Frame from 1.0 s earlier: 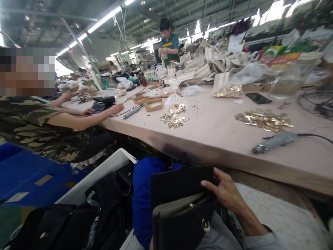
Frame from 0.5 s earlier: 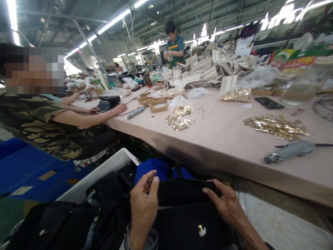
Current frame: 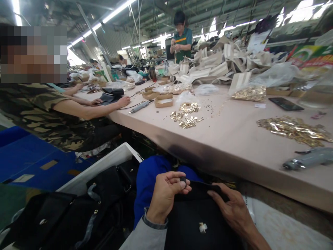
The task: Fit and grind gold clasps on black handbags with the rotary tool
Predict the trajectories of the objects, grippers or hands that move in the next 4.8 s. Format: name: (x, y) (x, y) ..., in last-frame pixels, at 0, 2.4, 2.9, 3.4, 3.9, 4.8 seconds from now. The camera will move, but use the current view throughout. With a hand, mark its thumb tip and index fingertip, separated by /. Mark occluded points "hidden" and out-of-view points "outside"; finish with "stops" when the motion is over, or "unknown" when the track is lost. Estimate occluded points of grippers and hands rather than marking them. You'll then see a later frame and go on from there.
black handbag: (197, 221) hidden hidden hidden (243, 219) (224, 236)
gold clasp plate: hidden hidden hidden (255, 133) (253, 135) (216, 197)
right hand: (210, 192)/(209, 187) (279, 132)/(277, 133) (261, 133)/(262, 136) (259, 138)/(256, 137) (254, 139)/(252, 136) (212, 190)/(216, 192)

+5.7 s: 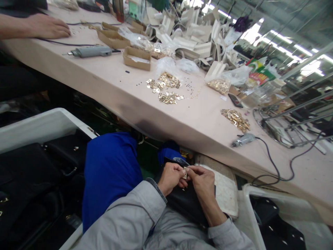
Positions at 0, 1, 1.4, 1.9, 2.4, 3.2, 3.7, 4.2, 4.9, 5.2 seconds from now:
black handbag: (186, 202) (187, 202) (187, 203) (186, 202) (186, 202) (192, 196) (190, 196) stops
gold clasp plate: (185, 173) (185, 178) (185, 179) (185, 178) (184, 179) (185, 160) stops
left hand: (187, 173)/(187, 175) (189, 174)/(186, 177) (190, 174)/(186, 178) (191, 172)/(185, 176) (185, 174)/(184, 175) (185, 164)/(186, 163) (184, 161)/(184, 164) stops
right hand: (187, 168)/(187, 168) (186, 172)/(187, 172) (187, 172)/(188, 173) (185, 177)/(187, 176) (187, 178)/(184, 175) (187, 162)/(187, 165) (186, 161)/(186, 166) stops

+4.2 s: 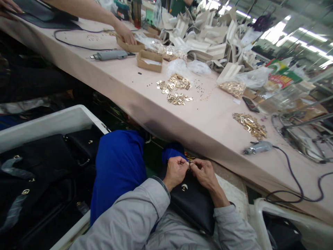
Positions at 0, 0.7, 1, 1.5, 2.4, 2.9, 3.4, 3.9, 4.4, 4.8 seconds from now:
black handbag: (191, 200) (191, 201) (191, 201) (190, 201) (190, 181) (191, 169) (193, 167) (192, 189) (190, 199) (189, 199)
gold clasp backing plate: hidden hidden hidden hidden hidden hidden (182, 100) (197, 129) (191, 160) (189, 161)
left hand: (188, 164)/(188, 167) (188, 165)/(187, 168) (187, 165)/(187, 168) (187, 165)/(187, 167) (189, 169)/(187, 164) (186, 165)/(184, 164) (189, 164)/(185, 164) (191, 161)/(189, 163) (192, 164)/(192, 162) (191, 165)/(194, 161)
right hand: (190, 164)/(191, 170) (190, 162)/(192, 172) (190, 163)/(191, 172) (189, 161)/(190, 173) (188, 160)/(191, 169) (194, 139)/(196, 147) (182, 102)/(183, 101) (198, 131)/(199, 127) (192, 159)/(192, 155) (190, 159)/(190, 156)

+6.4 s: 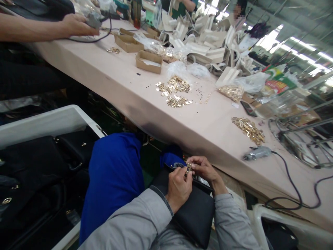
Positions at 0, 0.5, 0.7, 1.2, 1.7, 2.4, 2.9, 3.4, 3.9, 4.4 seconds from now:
right hand: (192, 167)/(187, 165) (191, 165)/(188, 164) (193, 166)/(189, 165) (195, 168)/(190, 165) (194, 169)/(190, 166) (194, 169)/(190, 166) (194, 173)/(191, 167) (194, 173)/(191, 167) (195, 170)/(193, 166) (192, 168)/(190, 167)

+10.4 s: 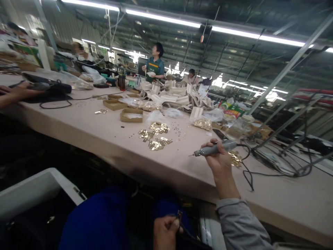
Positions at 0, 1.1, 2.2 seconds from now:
grey corded rotary tool: (215, 149) (209, 202) (206, 203)
right hand: (217, 142)/(217, 141) (205, 202)/(205, 193) (199, 212)/(198, 201)

